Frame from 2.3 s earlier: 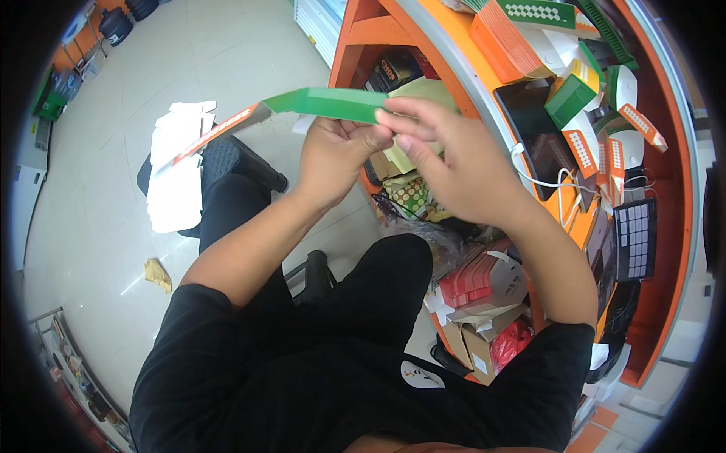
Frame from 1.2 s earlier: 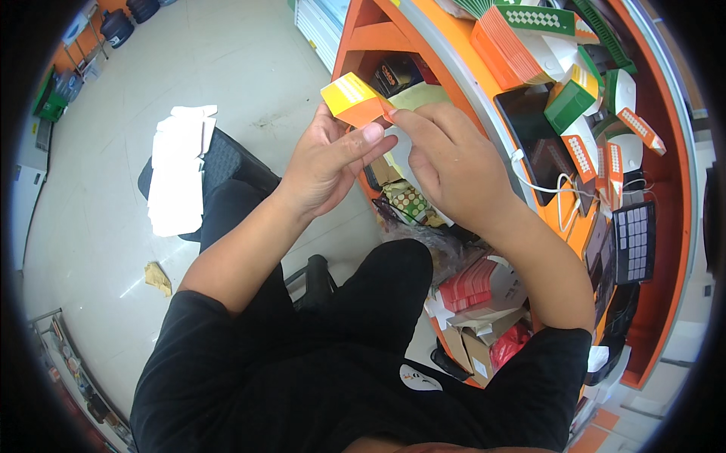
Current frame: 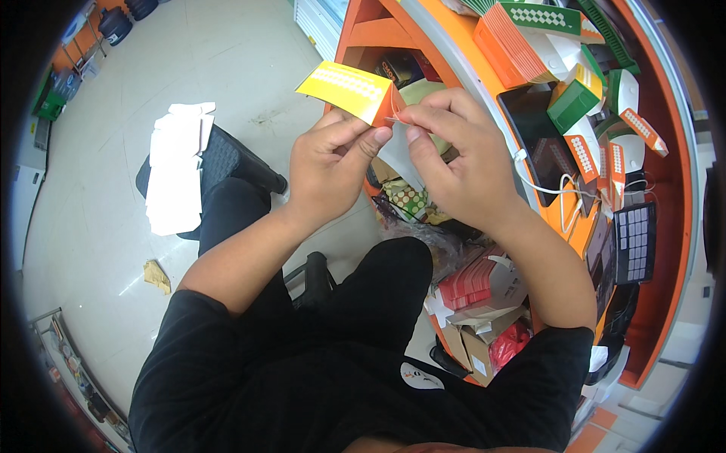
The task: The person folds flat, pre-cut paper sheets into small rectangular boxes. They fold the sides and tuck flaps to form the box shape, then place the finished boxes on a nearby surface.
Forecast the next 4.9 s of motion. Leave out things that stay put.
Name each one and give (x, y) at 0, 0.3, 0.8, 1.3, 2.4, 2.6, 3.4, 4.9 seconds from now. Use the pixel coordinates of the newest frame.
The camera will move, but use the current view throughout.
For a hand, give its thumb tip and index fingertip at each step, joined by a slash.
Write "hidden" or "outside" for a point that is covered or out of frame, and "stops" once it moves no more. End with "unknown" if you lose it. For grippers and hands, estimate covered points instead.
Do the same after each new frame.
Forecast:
printed paper food box: (361, 102) (359, 102) (350, 102) (359, 114) (360, 94) (349, 91) (361, 137) (318, 149)
left hand: (388, 135)/(386, 116) (385, 138)/(386, 120) (388, 143)/(389, 119) (398, 152)/(375, 98) (385, 140)/(369, 111) (384, 139)/(369, 108) (352, 103)/(373, 97) (394, 146)/(386, 135)
right hand: (417, 135)/(405, 118) (418, 136)/(406, 120) (405, 149)/(401, 130) (404, 143)/(412, 98) (420, 126)/(421, 69) (413, 135)/(417, 73) (420, 170)/(374, 104) (413, 146)/(412, 123)

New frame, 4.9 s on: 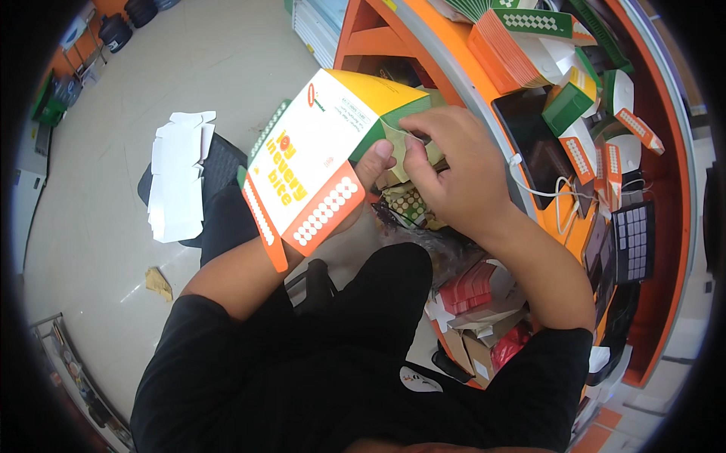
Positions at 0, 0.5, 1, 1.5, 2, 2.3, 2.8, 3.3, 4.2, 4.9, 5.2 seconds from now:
printed paper food box: (318, 153) (314, 171) (308, 154) (307, 156) (314, 169) (314, 173) (312, 148) (321, 146) (372, 174) (368, 174) (368, 157)
left hand: (391, 149)/(383, 138) (377, 149)/(370, 138) (378, 154)/(373, 134) (365, 155)/(370, 136) (351, 143)/(361, 139) (354, 147)/(366, 139) (363, 138)/(367, 115) (392, 172)/(388, 130) (341, 106)/(366, 100) (366, 128)/(353, 103) (372, 130)/(366, 115)
right hand: (410, 148)/(409, 126) (404, 144)/(408, 131) (401, 139)/(400, 128) (400, 139)/(399, 128) (405, 139)/(408, 128) (404, 140)/(408, 131) (414, 156)/(379, 127) (372, 216)/(346, 161) (397, 154)/(378, 120) (405, 136)/(402, 118) (404, 135)/(401, 125)

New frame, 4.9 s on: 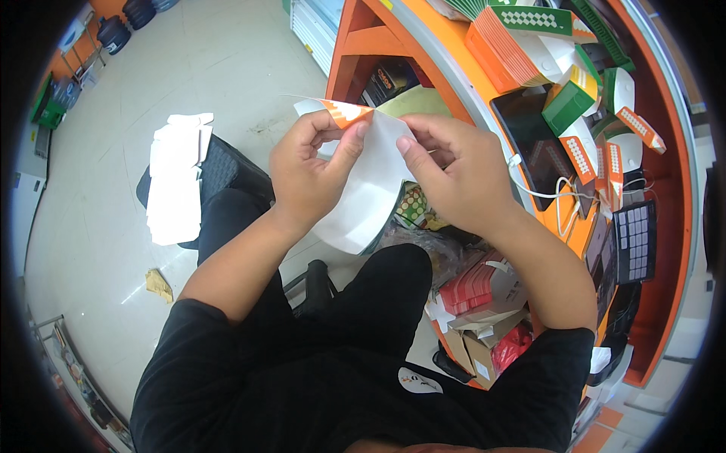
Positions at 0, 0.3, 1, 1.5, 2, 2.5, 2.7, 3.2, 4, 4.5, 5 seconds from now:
printed paper food box: (363, 181) (363, 164) (363, 160) (343, 115) (359, 90) (374, 99) (344, 111) (308, 142) (302, 140) (300, 132) (334, 92)
left hand: (362, 134)/(348, 109) (367, 136)/(361, 121) (370, 148)/(367, 135) (373, 150)/(370, 117) (371, 166)/(385, 153) (390, 185)/(393, 142) (401, 180)/(390, 143) (388, 161)/(390, 155) (380, 149)/(387, 142) (371, 149)/(377, 140) (352, 121)/(355, 104)
right hand: (400, 143)/(398, 124) (400, 142)/(397, 131) (394, 151)/(391, 141) (398, 169)/(370, 141) (437, 99)/(418, 83) (422, 124)/(419, 121) (398, 145)/(400, 140) (404, 147)/(397, 132) (409, 147)/(395, 114) (405, 158)/(388, 114) (411, 155)/(394, 87)

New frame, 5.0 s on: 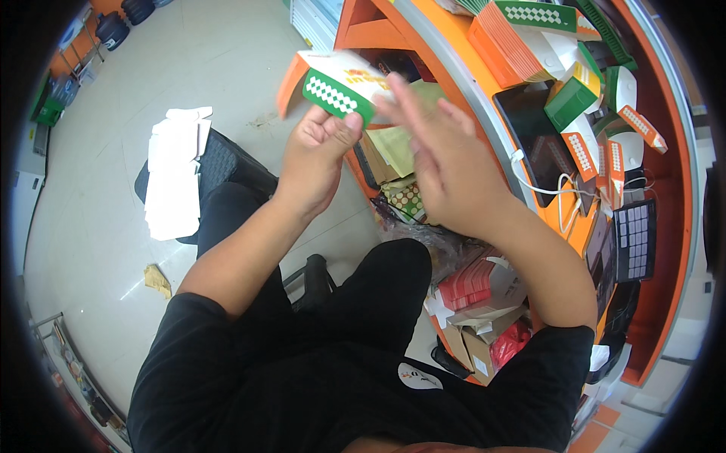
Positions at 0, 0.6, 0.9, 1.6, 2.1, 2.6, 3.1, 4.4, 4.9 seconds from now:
printed paper food box: (335, 85) (385, 122) (423, 174) (320, 124) (477, 19) (537, 40) stops
printed paper food box: (175, 173) (175, 173) (175, 173) (175, 173) (175, 173) (175, 173) (175, 173) (127, 171) (374, 60)
left hand: (353, 114)/(356, 96) (332, 112)/(358, 113) (348, 108)/(371, 150) (258, 65)/(280, 73) (249, 68)/(318, 51) (277, 77)/(281, 70) (209, 179)/(193, 175) (121, 174)/(118, 167) (383, 111)/(386, 92)
right hand: (413, 149)/(397, 79) (415, 141)/(415, 92) (438, 102)/(442, 96) (386, 189)/(381, 150) (543, 110)/(579, 90) (385, 215)/(360, 184) (389, 214)/(373, 187) (397, 210)/(377, 178) (385, 171)/(389, 94)

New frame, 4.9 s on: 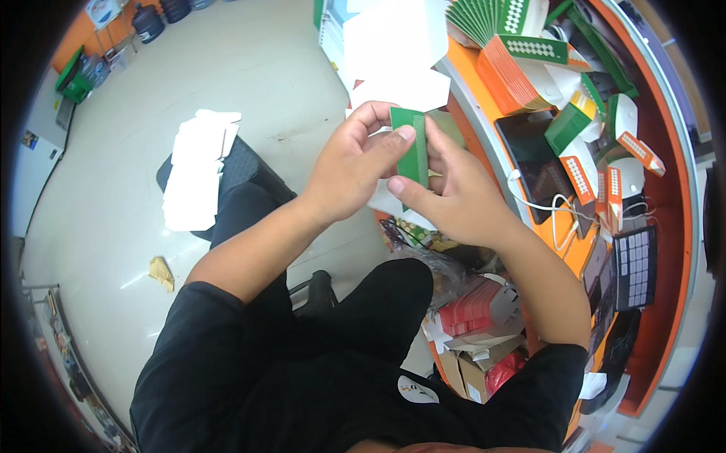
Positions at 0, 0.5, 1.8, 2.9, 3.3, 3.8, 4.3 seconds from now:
printed paper food box: (395, 85) (393, 112) (338, 112) (352, 99) (386, 135) (396, 136) (383, 121)
left hand: (398, 127)/(403, 113) (418, 187)/(414, 139) (407, 172)/(396, 148) (372, 131)/(381, 117) (320, 98)/(341, 97) (369, 119)/(370, 98) (390, 148)/(389, 137)
right hand: (396, 178)/(405, 115) (424, 152)/(416, 150) (424, 163)/(414, 123) (399, 179)/(391, 114) (435, 139)/(437, 96) (418, 146)/(416, 125) (409, 150)/(410, 139)

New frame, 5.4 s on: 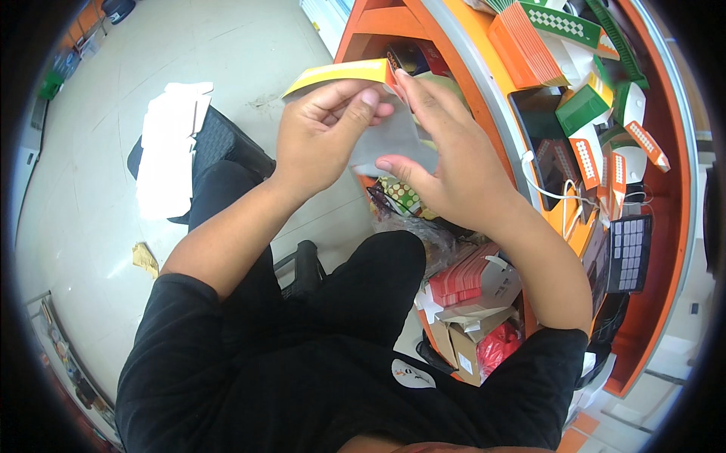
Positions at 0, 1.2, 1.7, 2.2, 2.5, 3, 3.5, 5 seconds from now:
printed paper food box: (363, 96) (367, 91) (363, 83) (343, 137) (328, 150) (318, 135) (338, 103) (319, 120)
left hand: (380, 104)/(382, 82) (394, 125)/(380, 94) (397, 125)/(387, 98) (357, 80)/(378, 82) (316, 65)/(381, 81) (410, 162)/(402, 113) (377, 111)/(380, 94) (358, 127)/(373, 104)
right hand: (402, 149)/(395, 75) (427, 113)/(425, 79) (421, 118)/(425, 74) (429, 142)/(399, 65) (418, 134)/(423, 51) (423, 130)/(416, 115) (417, 115)/(420, 105) (400, 154)/(395, 99)

